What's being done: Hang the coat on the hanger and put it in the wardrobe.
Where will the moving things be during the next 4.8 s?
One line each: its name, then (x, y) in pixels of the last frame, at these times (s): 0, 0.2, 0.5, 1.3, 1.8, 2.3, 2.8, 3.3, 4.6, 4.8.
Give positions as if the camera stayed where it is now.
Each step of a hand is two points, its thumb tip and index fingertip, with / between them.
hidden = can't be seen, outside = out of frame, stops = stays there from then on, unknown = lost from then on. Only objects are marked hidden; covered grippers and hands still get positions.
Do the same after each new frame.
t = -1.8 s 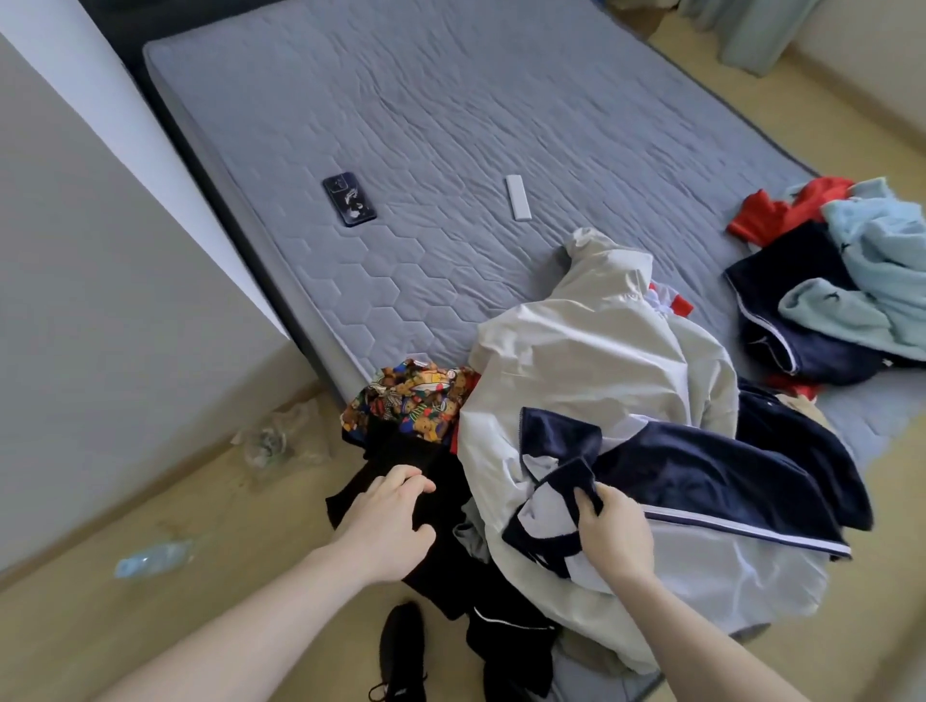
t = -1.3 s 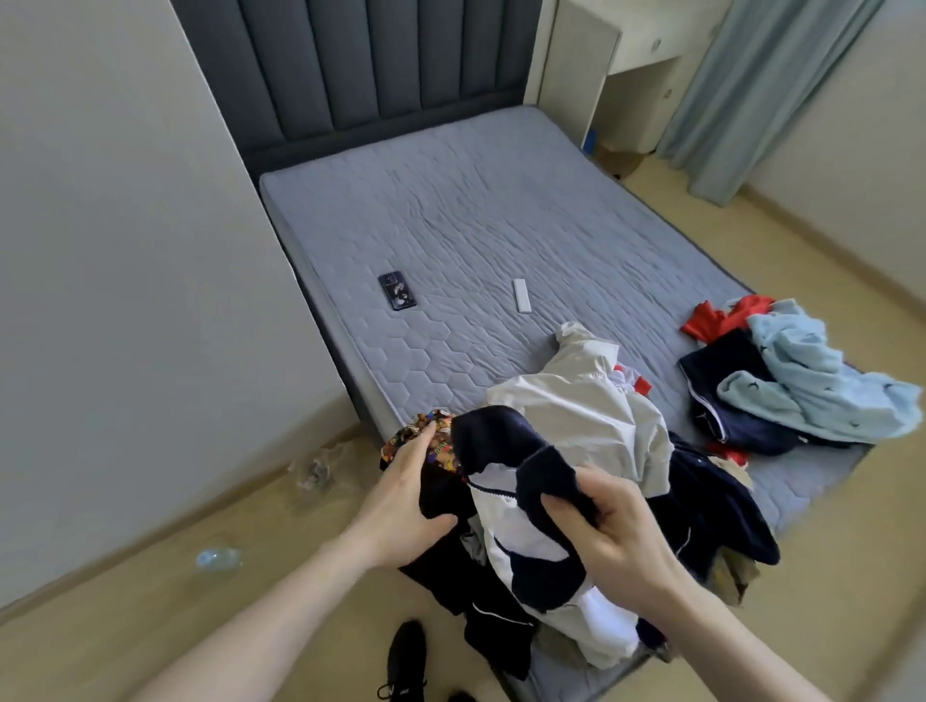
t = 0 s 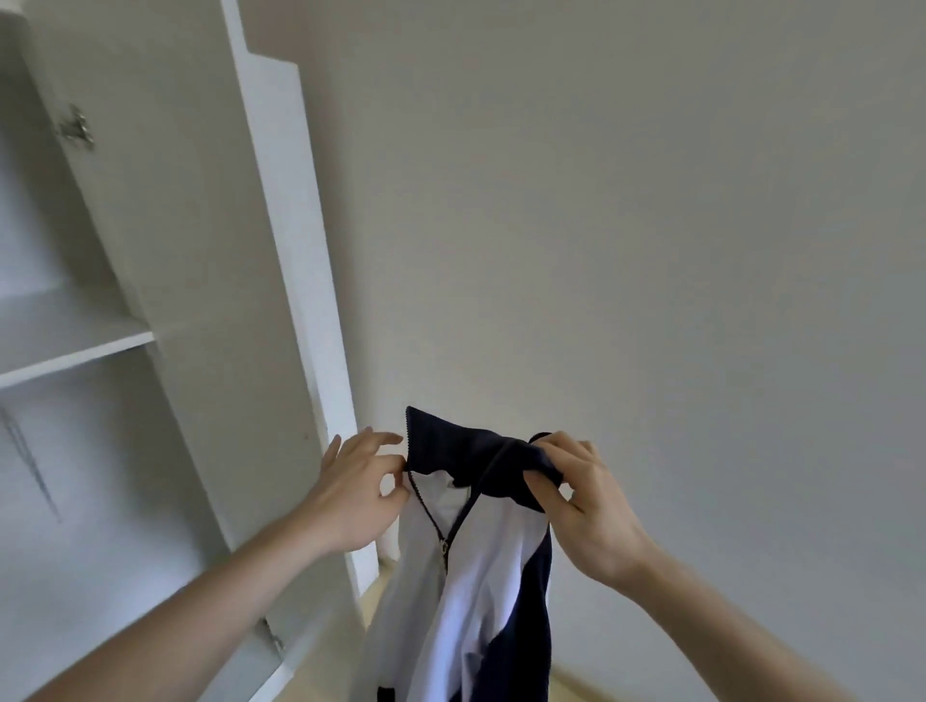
navy and white zip jacket: (470, 564) (405, 534) (310, 498) outside outside outside outside outside outside outside
pink wire hanger: (29, 457) (29, 457) (29, 457) (29, 457) (29, 457) (17, 452) outside outside outside outside
left hand: (404, 479)/(409, 486) (348, 467)/(353, 464) (256, 457)/(264, 440) outside outside outside outside outside outside outside
right hand: (536, 472)/(526, 488) (462, 429)/(450, 443) (327, 393)/(312, 408) (81, 467)/(100, 480) (29, 482)/(57, 466) (32, 471)/(13, 480) (28, 509)/(22, 518) outside (1, 598)/outside (7, 619)/outside

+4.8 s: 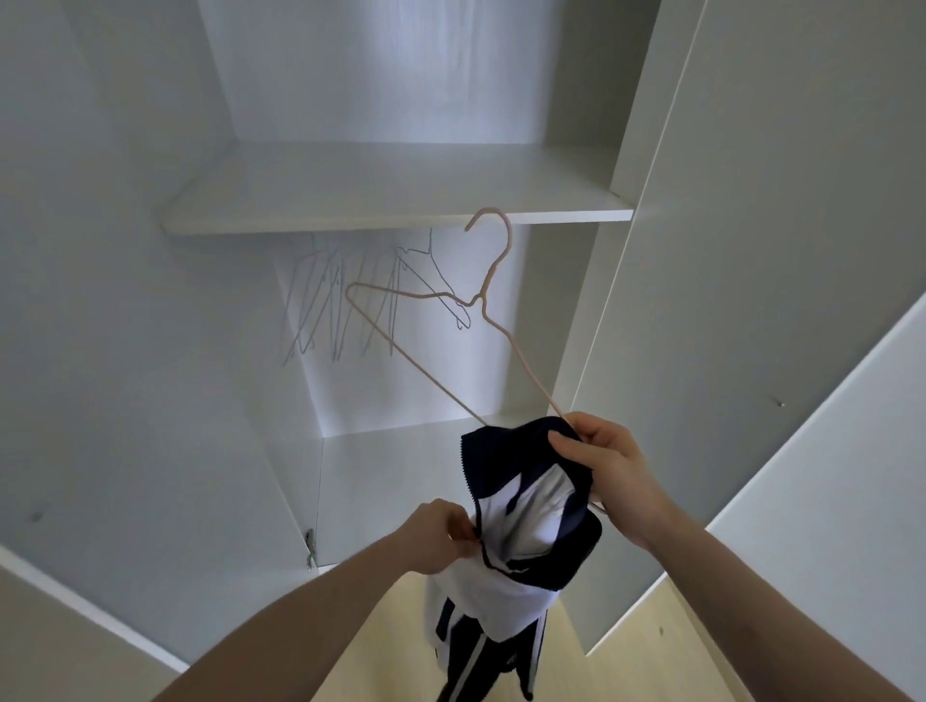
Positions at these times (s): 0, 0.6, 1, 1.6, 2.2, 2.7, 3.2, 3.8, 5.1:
navy and white zip jacket: (518, 543) (524, 539) (464, 509) (344, 496) (385, 466) (439, 460) (432, 435) (429, 422) (406, 472)
pink wire hanger: (466, 333) (454, 324) (525, 388) (514, 385) (500, 396) (505, 396) (512, 369) (566, 305) (429, 324)
left hand: (475, 548)/(471, 544) (499, 474)/(499, 459) (424, 400)/(433, 403) (361, 381)/(358, 383) (362, 341)/(363, 336) (482, 351)/(483, 339) (450, 304)/(442, 315) (486, 257)/(453, 288) (363, 363)/(351, 385)
right hand: (550, 439)/(543, 440) (542, 419)/(532, 419) (623, 414)/(613, 423) (638, 414)/(643, 457) (624, 419)/(634, 465) (581, 442)/(600, 494) (586, 413)/(579, 466) (507, 459)/(492, 492) (524, 335)/(523, 345)

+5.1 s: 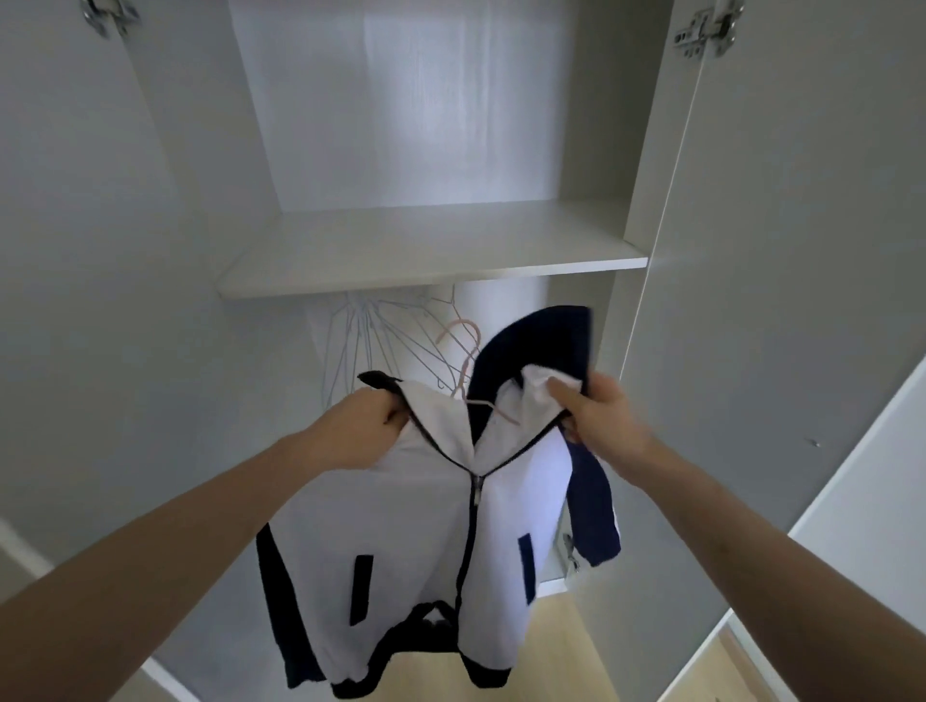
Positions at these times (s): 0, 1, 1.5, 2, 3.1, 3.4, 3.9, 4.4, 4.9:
navy and white zip jacket: (441, 521) (498, 544) (594, 513) (579, 422) (545, 384) (558, 396) (553, 392) (539, 373) (539, 373)
pink wire hanger: (463, 379) (473, 377) (599, 351) (575, 294) hidden hidden hidden hidden hidden
left hand: (398, 414)/(387, 436) (437, 424)/(441, 430) (479, 333)/(494, 322) (494, 251)/(475, 247) (480, 258)/(458, 244) stops
right hand: (550, 383)/(549, 393) (575, 463)/(602, 482) (654, 456)/(670, 475) (601, 367)/(596, 378) (563, 322)/(559, 332) (568, 332)/(567, 342) (554, 341)/(557, 325) (487, 356)/(487, 354) (486, 355)/(488, 362)

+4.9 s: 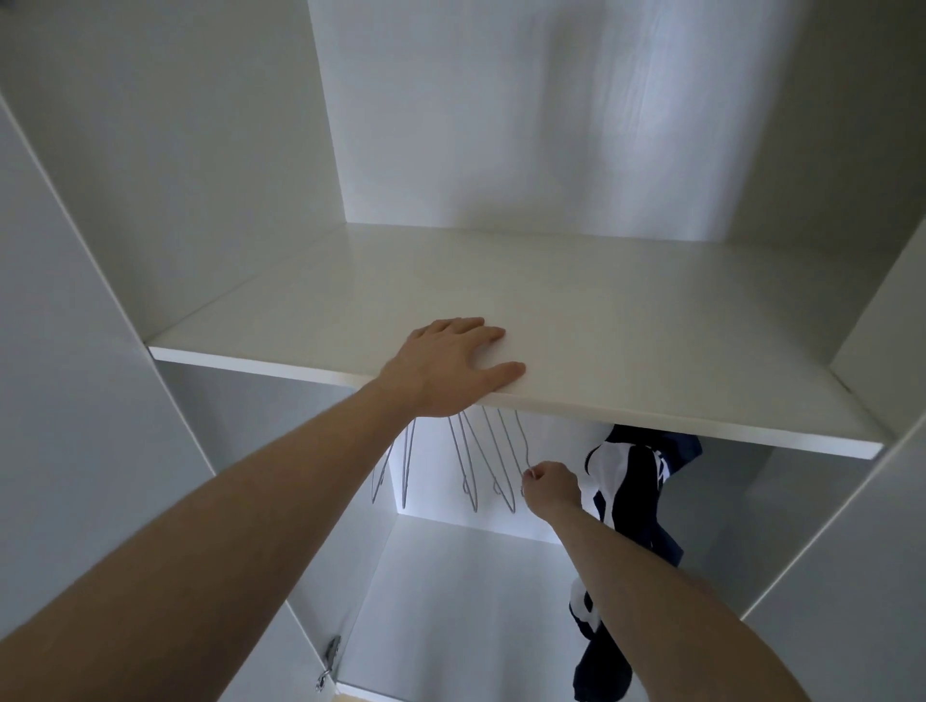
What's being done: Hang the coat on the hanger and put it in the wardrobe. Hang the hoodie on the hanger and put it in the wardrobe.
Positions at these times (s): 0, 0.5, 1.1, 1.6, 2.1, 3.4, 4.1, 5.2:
white wire hanger: (515, 446) (554, 447) (560, 581) hidden hidden hidden hidden hidden
left hand: (516, 362)/(500, 325) (517, 363)/(499, 327) (502, 410)/(515, 400) outside unknown
right hand: (533, 472)/(529, 488) (578, 481)/(569, 469) outside/(588, 698) unknown

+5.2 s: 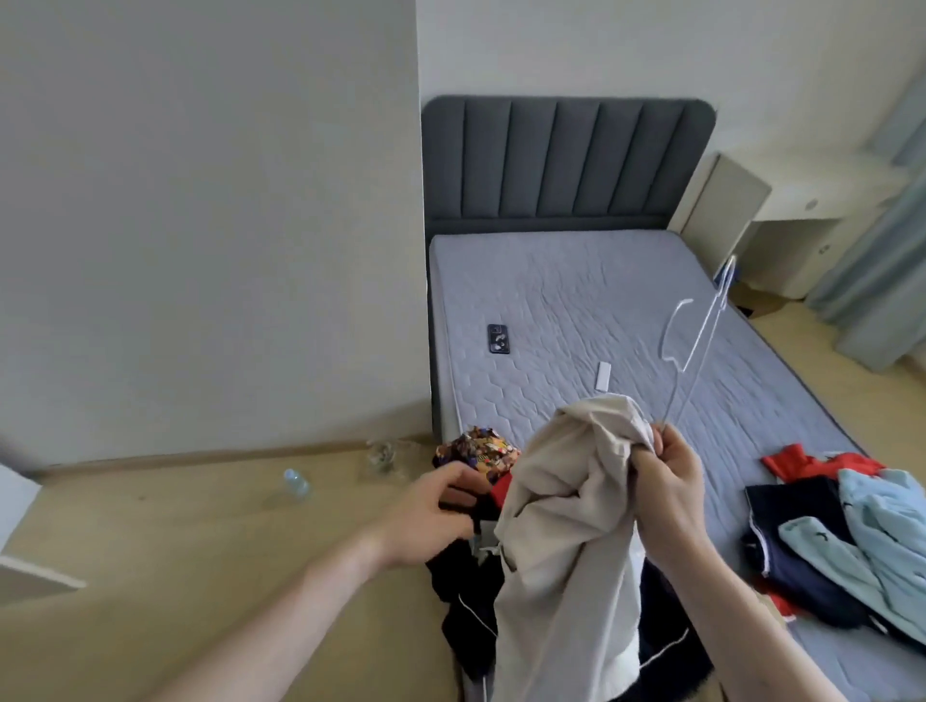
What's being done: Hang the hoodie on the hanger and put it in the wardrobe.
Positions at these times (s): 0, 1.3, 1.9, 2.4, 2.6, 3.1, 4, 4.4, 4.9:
white wire hanger: (694, 355) (608, 342) (473, 400) (366, 419) (373, 386) (376, 381) (431, 365) (443, 366) (398, 418)
cream RUNNER jacket: (572, 543) (467, 510) (297, 633) (315, 655) (317, 644) (368, 625) (311, 569) (271, 580) (216, 614)
left hand: (470, 531)/(488, 490) (290, 395)/(291, 413) (390, 398)/(350, 427) (297, 408)/(279, 436) (259, 457)/(189, 466) (283, 601)/(268, 575) (117, 488)/(108, 479) (87, 416)/(41, 437) (75, 401)/(44, 420)
right hand: (634, 458)/(640, 456) (620, 426)/(593, 415) (363, 535)/(428, 467) (314, 486)/(355, 476) (378, 456)/(386, 456) (426, 467)/(434, 438) (475, 412)/(470, 410) (488, 417)/(476, 400) (413, 432)/(437, 472)

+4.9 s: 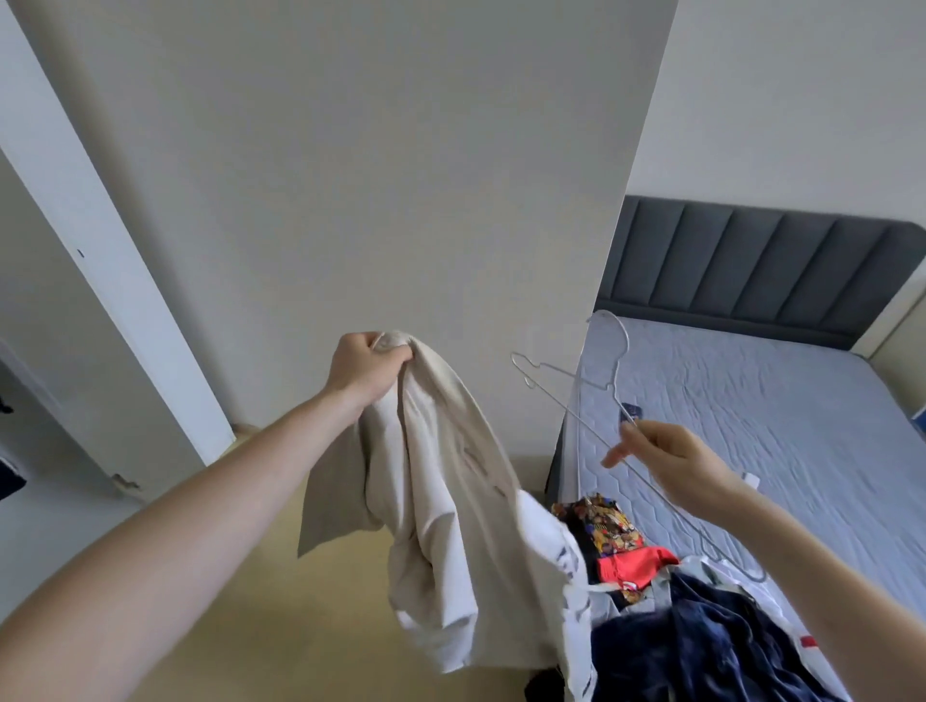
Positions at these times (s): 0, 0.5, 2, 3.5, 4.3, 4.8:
white wire hanger: (608, 420) (537, 433) (526, 416) (470, 382) (394, 306) (286, 315)
cream RUNNER jacket: (449, 521) (386, 518) (442, 488) (456, 502) (503, 546) (329, 520)
left hand: (404, 353)/(391, 358) (405, 372)/(386, 372) (463, 376)/(431, 380) (379, 365)/(314, 393) (317, 398)/(301, 432) (189, 378)/(142, 429)
right hand: (620, 432)/(631, 471) (588, 438)/(567, 464) (524, 414)/(554, 463) (553, 358)/(551, 375) (418, 492)/(450, 497) (384, 392)/(389, 366)

